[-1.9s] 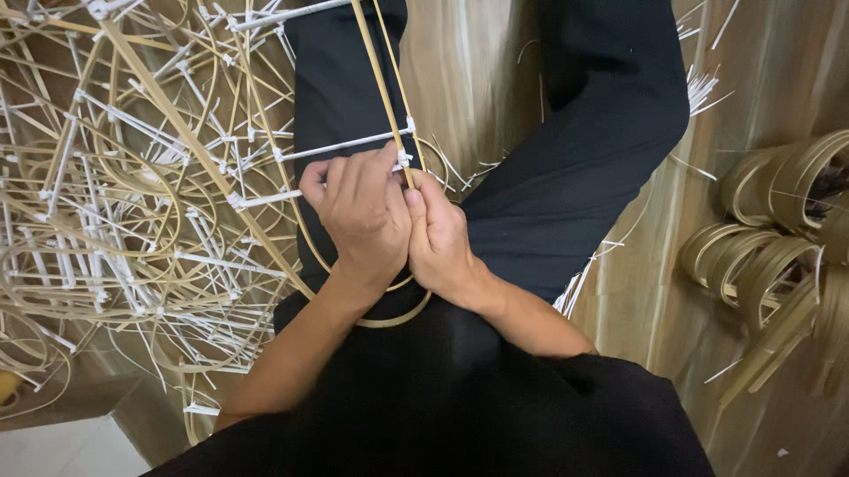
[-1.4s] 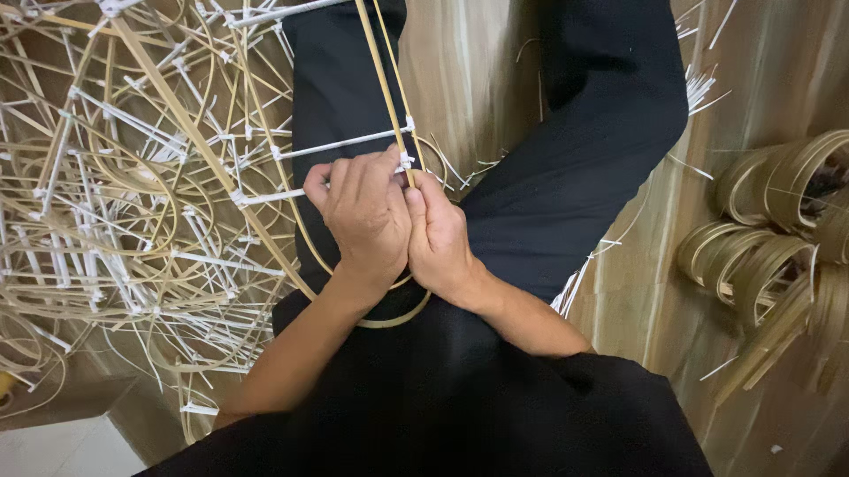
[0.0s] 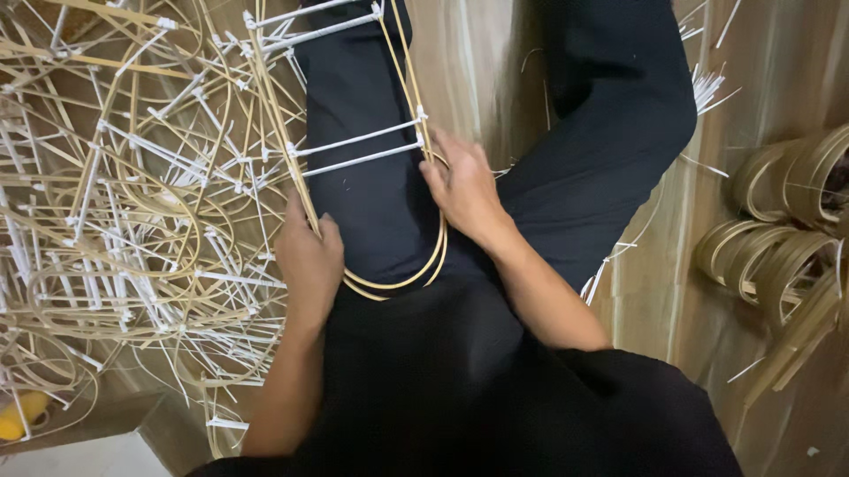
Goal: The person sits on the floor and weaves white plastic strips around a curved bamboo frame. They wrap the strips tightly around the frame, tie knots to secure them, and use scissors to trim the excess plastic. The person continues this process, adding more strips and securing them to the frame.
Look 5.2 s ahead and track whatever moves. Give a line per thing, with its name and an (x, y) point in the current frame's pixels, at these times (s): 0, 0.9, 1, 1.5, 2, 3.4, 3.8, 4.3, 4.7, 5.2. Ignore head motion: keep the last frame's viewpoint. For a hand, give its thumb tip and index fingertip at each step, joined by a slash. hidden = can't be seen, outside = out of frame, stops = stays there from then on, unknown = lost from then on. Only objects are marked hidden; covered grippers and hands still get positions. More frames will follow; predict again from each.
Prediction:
U-shaped bamboo frame with white crossbars: (356, 146) (393, 80) (455, 67) (533, 62) (617, 145) (567, 88) (563, 82) (590, 71) (609, 74) (608, 87)
left hand: (325, 218)/(295, 184) (380, 278)/(399, 240) (484, 303)/(489, 268) (574, 221)/(570, 217) (603, 147)/(582, 168) (534, 101)/(496, 122) (537, 89)/(503, 112) (570, 72)/(548, 91) (576, 85)/(554, 102) (583, 86)/(566, 105)
right hand: (426, 163)/(428, 126) (463, 149)/(485, 103) (481, 135)/(504, 87) (503, 89)/(508, 46) (609, 107)/(630, 77) (588, 129)/(591, 114) (599, 119)/(607, 62) (603, 95)/(611, 45) (615, 108)/(629, 47) (609, 106)/(623, 44)

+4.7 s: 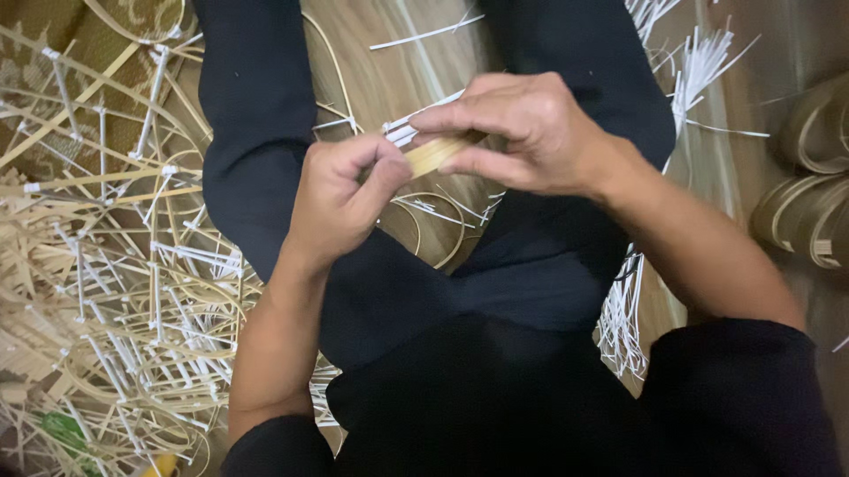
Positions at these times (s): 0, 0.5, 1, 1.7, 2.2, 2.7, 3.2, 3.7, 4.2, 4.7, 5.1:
U-shaped bamboo frame with white crossbars: (427, 143) (435, 151) (423, 132) (321, 100) (278, 123) (232, 35) (239, 53) (239, 60) (206, 25) (403, 127) (451, 121)
left hand: (404, 160)/(401, 174) (412, 158)/(414, 173) (403, 127)/(399, 152) (142, 155)/(162, 180) (111, 228)/(133, 252) (55, 192)/(76, 213) (73, 201)/(96, 224) (72, 208)/(98, 228) (68, 203)/(101, 239) (304, 176)/(316, 202) (376, 141)/(377, 172)
right hand: (442, 168)/(419, 124) (440, 167)/(421, 120) (426, 147)/(411, 98) (659, 64)/(664, 47) (663, 181)/(669, 172) (567, 28)/outside (545, 41)/outside (541, 108)/(570, 91) (549, 78)/(576, 24) (699, 219)/(700, 217) (680, 216)/(690, 209)

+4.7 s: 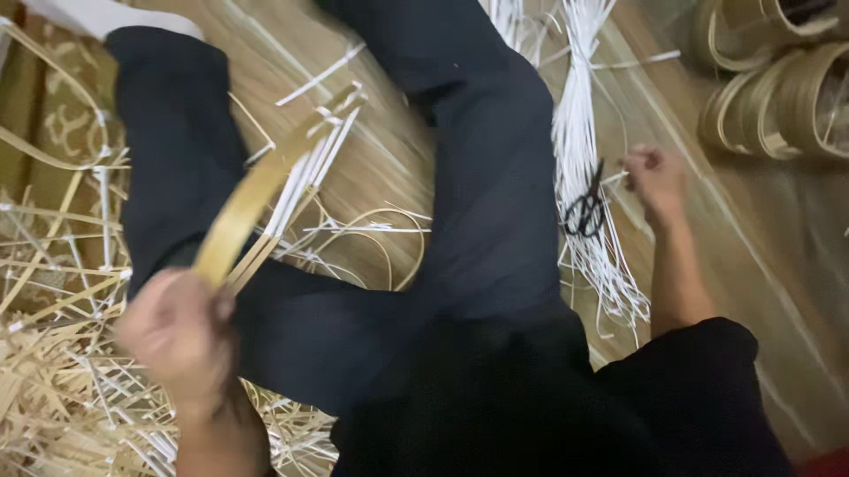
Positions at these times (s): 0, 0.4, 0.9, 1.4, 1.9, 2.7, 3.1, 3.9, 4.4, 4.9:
U-shaped bamboo frame with white crossbars: (276, 192) (328, 166) (325, 167) (323, 168) (316, 168) (312, 179) (306, 193) (301, 195) stops
white plastic strip: hidden hidden hidden hidden hidden (695, 64) (334, 236) (430, 276) (384, 264) (381, 250)
left hand: (185, 279)/(213, 296) (253, 216)/(271, 241) (251, 212)/(269, 238) (254, 215)/(268, 232) (253, 215)/(266, 235) (254, 218)/(266, 237) (235, 225)/(270, 227) (254, 223)/(276, 246) (269, 225)/(286, 244) (272, 226)/(290, 241)
right hand: (627, 156)/(629, 154) (614, 157)/(621, 147) (585, 140)/(604, 119) (585, 136)/(598, 121) (597, 133)/(608, 122) (659, 95)/(661, 70) (348, 240)/(352, 245) (482, 283)/(482, 281) (351, 276)/(337, 247) (296, 260)/(284, 260)

